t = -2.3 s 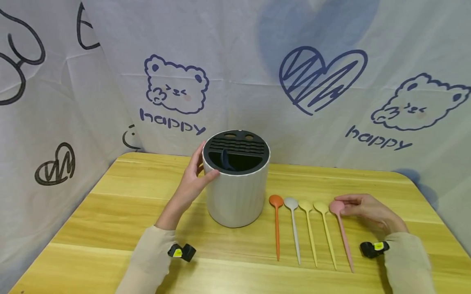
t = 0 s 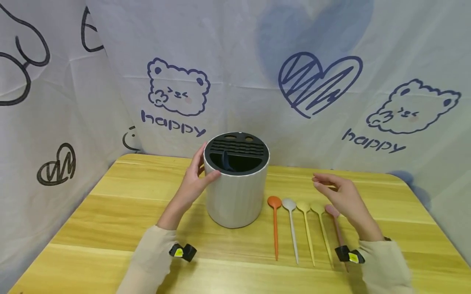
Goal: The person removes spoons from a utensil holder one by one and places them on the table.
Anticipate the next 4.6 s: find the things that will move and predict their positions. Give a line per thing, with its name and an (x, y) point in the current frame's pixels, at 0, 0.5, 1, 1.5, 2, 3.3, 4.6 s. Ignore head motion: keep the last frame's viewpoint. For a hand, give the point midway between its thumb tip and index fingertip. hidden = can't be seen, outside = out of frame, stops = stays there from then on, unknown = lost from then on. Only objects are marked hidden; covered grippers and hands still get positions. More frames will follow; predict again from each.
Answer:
dark blue spoon: (226, 162) (226, 162) (226, 162) (226, 162) (225, 160) (229, 159) (250, 146)
right hand: (308, 177) (284, 173) (256, 158) (227, 156) (224, 158) (231, 155) (256, 122)

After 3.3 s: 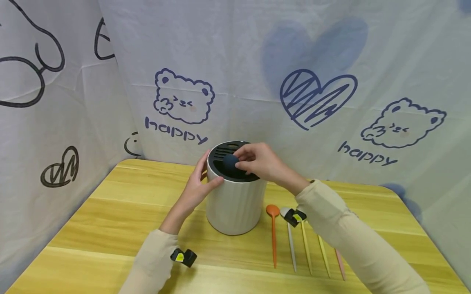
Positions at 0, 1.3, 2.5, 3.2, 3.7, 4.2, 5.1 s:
dark blue spoon: (231, 166) (253, 154) (271, 152) (271, 182) (271, 199) (278, 214) (300, 222)
right hand: (233, 162) (260, 131) (278, 126) (270, 157) (269, 171) (274, 184) (293, 193)

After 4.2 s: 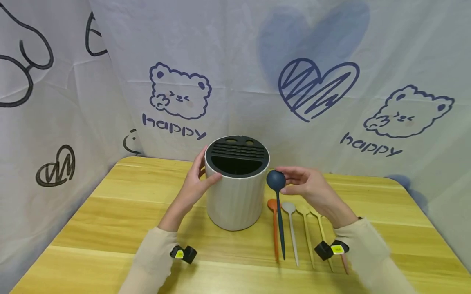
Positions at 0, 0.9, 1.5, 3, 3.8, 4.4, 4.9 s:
dark blue spoon: (279, 209) (301, 217) (322, 222) (356, 238) stops
right hand: (274, 179) (294, 187) (315, 194) (343, 209) stops

